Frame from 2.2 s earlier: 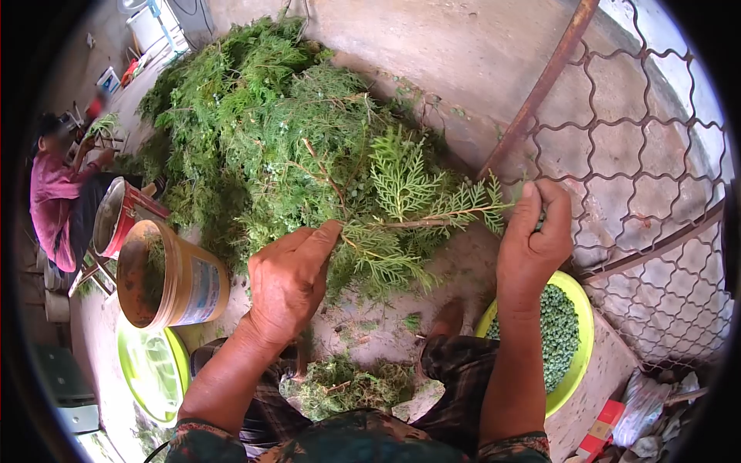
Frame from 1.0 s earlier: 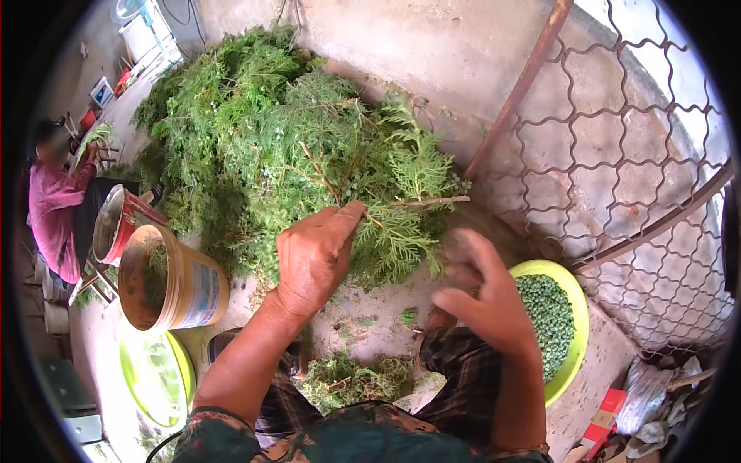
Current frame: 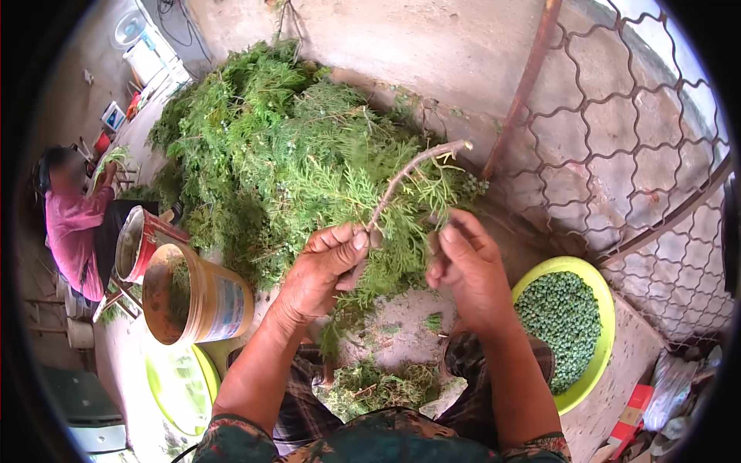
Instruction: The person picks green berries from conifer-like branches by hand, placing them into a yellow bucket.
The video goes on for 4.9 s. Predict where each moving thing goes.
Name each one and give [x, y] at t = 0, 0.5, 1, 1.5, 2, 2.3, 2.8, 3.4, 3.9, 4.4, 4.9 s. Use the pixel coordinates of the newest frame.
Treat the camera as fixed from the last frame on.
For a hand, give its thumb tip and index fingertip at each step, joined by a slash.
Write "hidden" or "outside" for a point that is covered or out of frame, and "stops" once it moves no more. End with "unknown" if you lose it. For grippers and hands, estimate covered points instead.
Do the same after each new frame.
leafy conifer branch: [376, 222] [374, 227] [355, 214] [360, 223] [290, 200] [303, 202] [297, 211] [284, 228] [318, 198] [345, 172] [302, 194]
left hand: [364, 232]/[379, 240] [365, 237]/[369, 244] [347, 223]/[361, 219] [351, 228]/[365, 221] [275, 195]/[283, 190] [290, 199]/[300, 186] [282, 195]/[295, 181] [264, 197]/[278, 175] [333, 223]/[333, 216] [364, 228]/[367, 228] [322, 196]/[334, 211]
right hand: [447, 232]/[435, 219] [455, 231]/[458, 225] [391, 242]/[383, 234] [379, 238]/[378, 250] [550, 239]/[531, 239] [567, 279]/[573, 261] [330, 281]/[325, 264] [318, 286]/[321, 287] [398, 205]/[365, 224] [375, 221]/[355, 228] [363, 242]/[363, 244]

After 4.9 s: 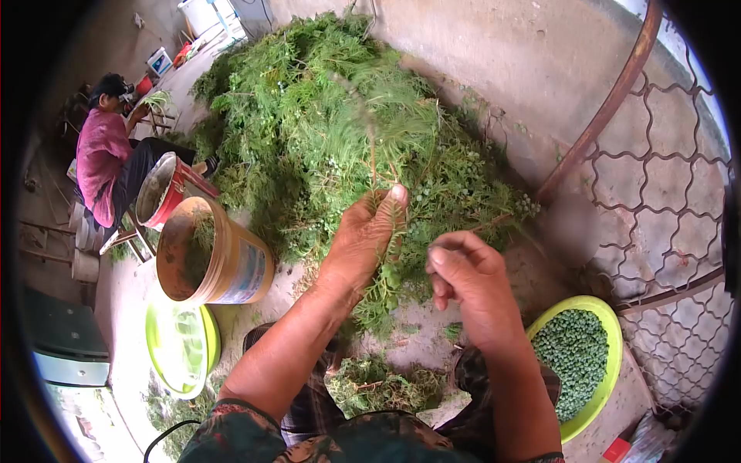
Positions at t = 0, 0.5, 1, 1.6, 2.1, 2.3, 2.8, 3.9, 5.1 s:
leafy conifer branch: [376, 179] [404, 182] [404, 180] [386, 186] [381, 191] [365, 182] [370, 179] [394, 195] [364, 198]
small cluster of green berries: [390, 278] [409, 292] [401, 293] [400, 268] [396, 292] [427, 244] [470, 274] hidden hidden
left hand: [403, 187]/[405, 205] [415, 201]/[414, 210] [418, 211]/[410, 214] [403, 194]/[401, 211] [392, 198]/[396, 213] [380, 183]/[386, 189] [390, 182]/[385, 204] [410, 231]/[394, 220] [382, 199]/[377, 200]
right hand: [441, 249]/[436, 250] [422, 257]/[418, 267] [410, 259]/[410, 271] [438, 249]/[423, 257] [408, 258]/[402, 263] [412, 250]/[417, 242] [495, 261]/[468, 258] [447, 250]/[452, 260] [653, 304]/[648, 299]

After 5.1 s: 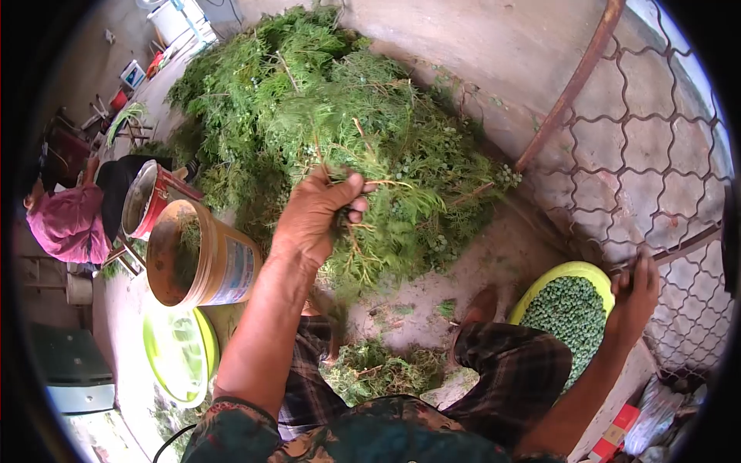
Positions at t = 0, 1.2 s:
leafy conifer branch: [342, 174] [398, 166]
left hand: [359, 173]/[354, 174] [417, 192]/[411, 205]
right hand: [645, 259]/[640, 254] [423, 238]/[429, 215]

